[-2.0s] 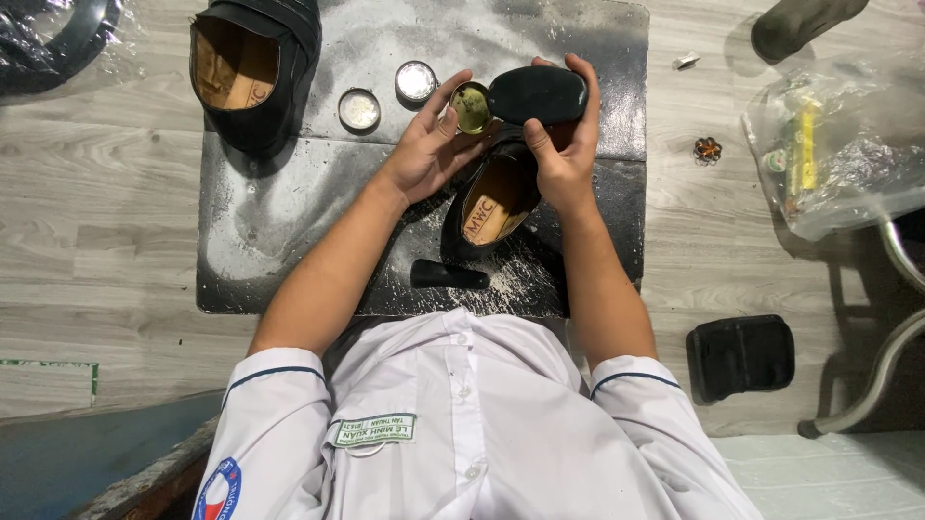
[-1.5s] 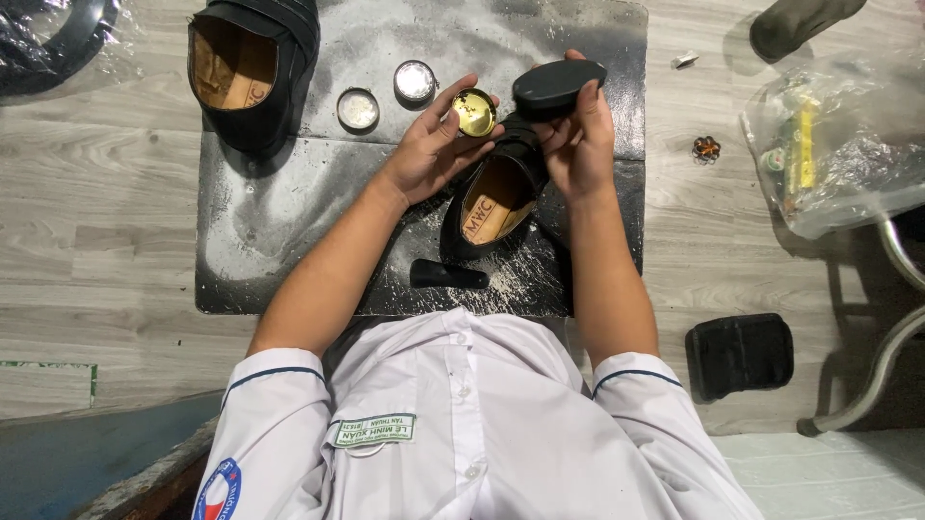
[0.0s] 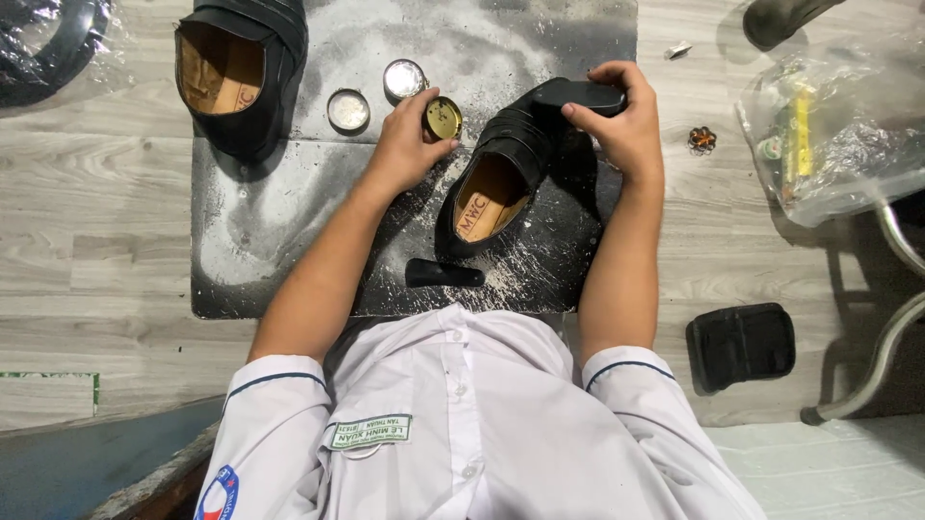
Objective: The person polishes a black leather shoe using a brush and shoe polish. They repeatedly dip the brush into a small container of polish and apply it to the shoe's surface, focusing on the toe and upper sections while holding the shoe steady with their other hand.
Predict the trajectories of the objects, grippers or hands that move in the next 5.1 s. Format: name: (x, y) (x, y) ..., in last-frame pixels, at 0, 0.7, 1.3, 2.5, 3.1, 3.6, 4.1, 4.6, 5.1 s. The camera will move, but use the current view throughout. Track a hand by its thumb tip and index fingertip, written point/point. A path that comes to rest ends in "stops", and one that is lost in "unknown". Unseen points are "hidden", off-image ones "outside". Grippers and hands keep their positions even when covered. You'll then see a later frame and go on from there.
black oval shoe brush: (580, 98) (564, 112) (554, 123) (552, 131) (578, 106) (560, 126) (554, 134) (576, 111) (579, 106)
left hand: (458, 143)/(437, 89) (460, 152)/(432, 113) stops
right hand: (567, 110)/(594, 77) (552, 143)/(562, 96) (547, 149)/(558, 101) (538, 157)/(541, 112) (552, 127)/(568, 80) (544, 154)/(548, 106) (543, 162)/(542, 114) (553, 134)/(565, 88) (553, 129)/(571, 80)

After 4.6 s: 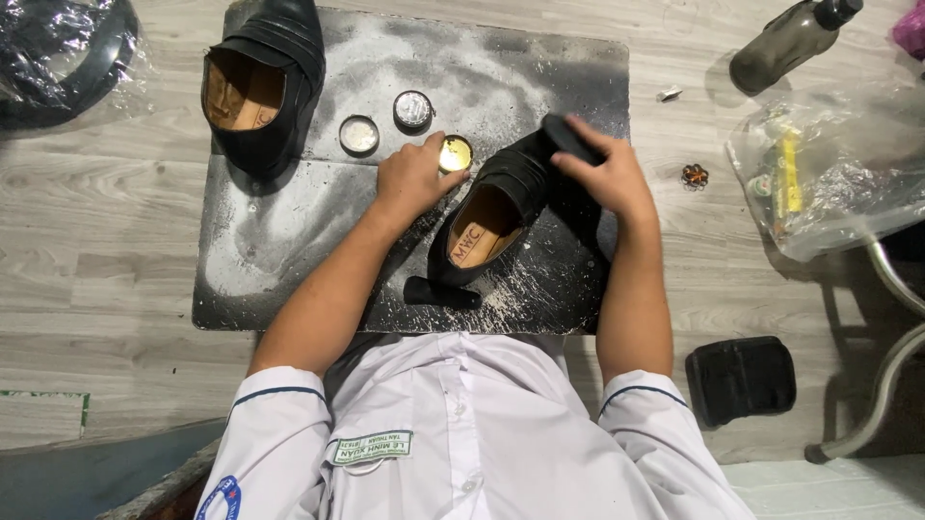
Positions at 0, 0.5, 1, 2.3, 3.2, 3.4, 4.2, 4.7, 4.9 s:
black oval shoe brush: (572, 140) (576, 136) (589, 129) (586, 175) (567, 131) (558, 138) (556, 149) (568, 134) (546, 153)
left hand: (465, 174)/(440, 138) (466, 175)/(439, 139) (482, 172)/(475, 157) (489, 199)/(479, 183) stops
right hand: (551, 161)/(562, 119) (551, 156)/(567, 112) (571, 155)/(608, 104) (582, 198)/(577, 164) (557, 145)/(599, 133) (546, 159)/(569, 119) (545, 161)/(556, 133) (552, 145)/(569, 121) (536, 165)/(544, 141)

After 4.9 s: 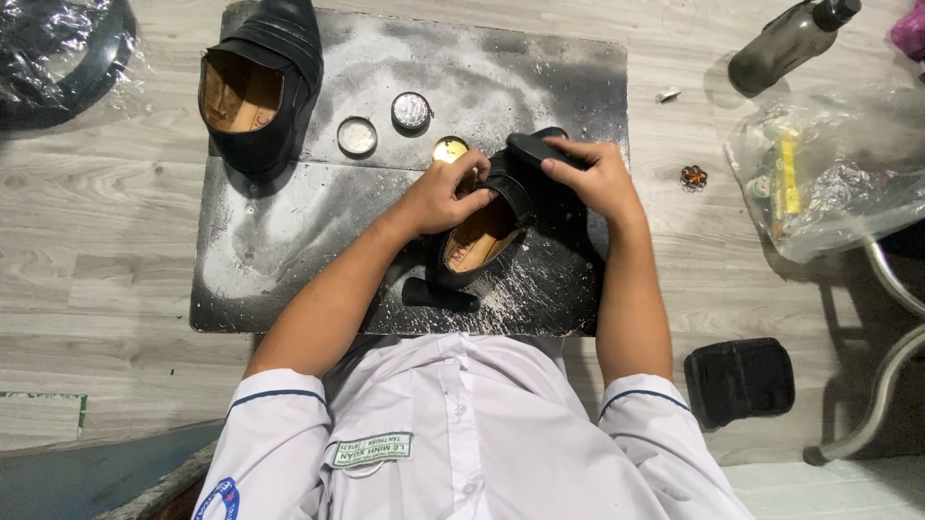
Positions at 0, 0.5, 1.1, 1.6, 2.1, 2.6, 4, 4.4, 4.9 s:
black oval shoe brush: (545, 153) (575, 130) (556, 148) (582, 123) (550, 155) (562, 135) (526, 138) stops
right hand: (535, 166)/(543, 142) (558, 142)/(581, 117) (546, 160)/(557, 135) (568, 131)/(590, 114) (539, 171)/(547, 140) (552, 149)/(565, 126) (514, 147)/(535, 125) (514, 153)/(535, 127) (514, 157)/(536, 128)

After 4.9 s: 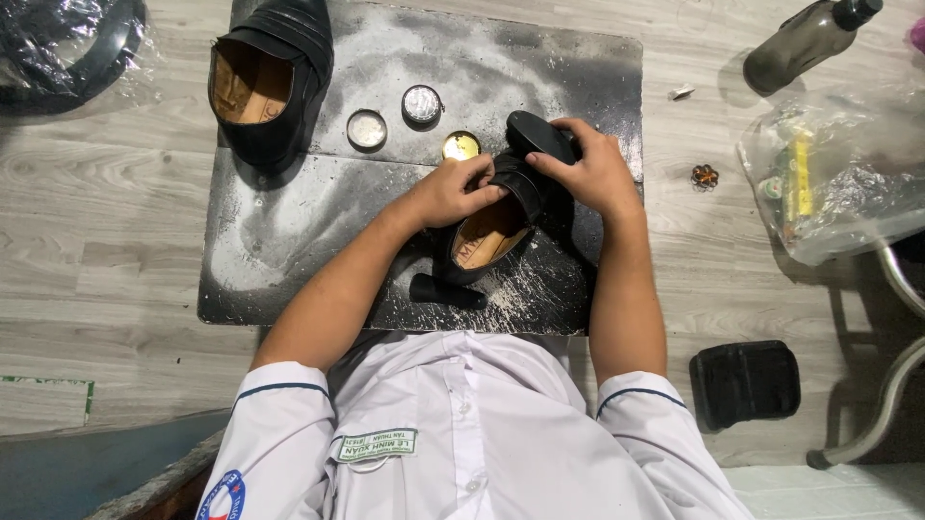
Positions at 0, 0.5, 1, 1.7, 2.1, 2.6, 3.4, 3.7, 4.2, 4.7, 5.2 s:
black oval shoe brush: (541, 137) (541, 136) (540, 136) (576, 130) (584, 132) (561, 158) (588, 128) (574, 143) (590, 134) (567, 147) (575, 144)
right hand: (526, 155)/(549, 126) (527, 154)/(550, 124) (528, 152)/(549, 123) (558, 152)/(582, 122) (567, 158)/(586, 122) (554, 184)/(559, 140) (567, 154)/(589, 118) (558, 166)/(573, 129) (574, 159)/(593, 123) (557, 175)/(569, 134) (557, 177)/(572, 133)

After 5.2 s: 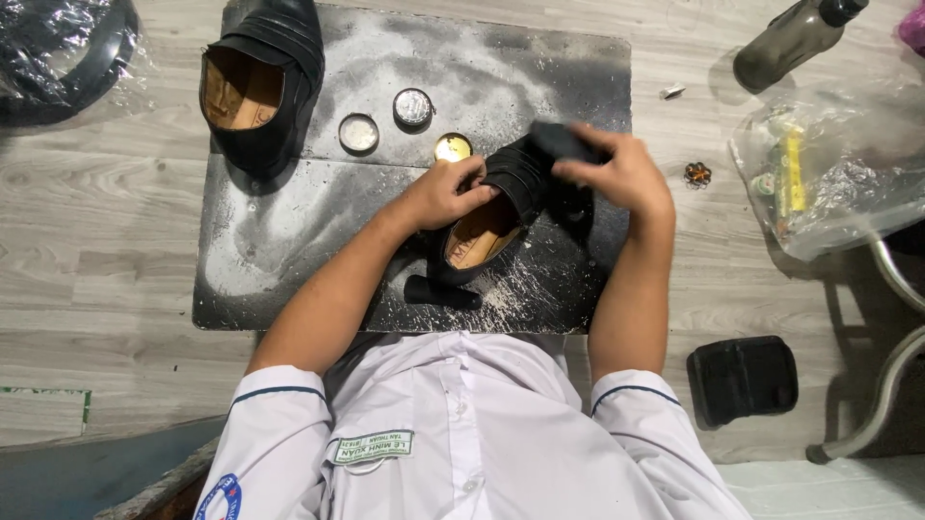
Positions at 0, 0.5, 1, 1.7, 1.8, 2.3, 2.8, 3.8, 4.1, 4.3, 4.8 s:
black oval shoe brush: (565, 143) (562, 145) (554, 153) (559, 164) (557, 165) (562, 156) (566, 145) (565, 157) (595, 131) (561, 157) (588, 133)
right hand: (548, 176)/(562, 132) (557, 171)/(566, 131) (544, 184)/(551, 138) (553, 195)/(554, 150) (554, 193)/(554, 149) (556, 184)/(561, 142) (562, 170)/(570, 134) (555, 185)/(563, 144) (565, 162)/(591, 126) (555, 186)/(561, 144) (569, 165)/(592, 131)

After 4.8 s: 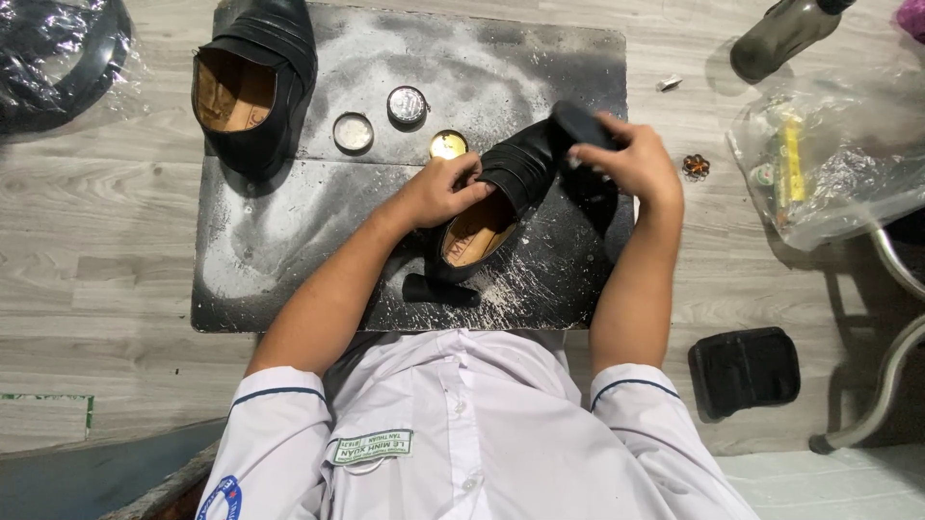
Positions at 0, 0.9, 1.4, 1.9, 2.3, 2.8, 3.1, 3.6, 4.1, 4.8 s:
black oval shoe brush: (584, 127) (574, 127) (555, 152) (567, 137) (573, 127) (582, 123) (573, 126) (578, 126) (563, 149) (560, 151)
right hand: (566, 160)/(588, 125) (556, 157)/(575, 115) (549, 183)/(558, 136) (558, 169)/(575, 123) (559, 159)/(582, 117) (561, 153)/(586, 115) (557, 153)/(577, 114) (554, 161)/(576, 123) (551, 179)/(564, 137) (549, 178)/(560, 138)

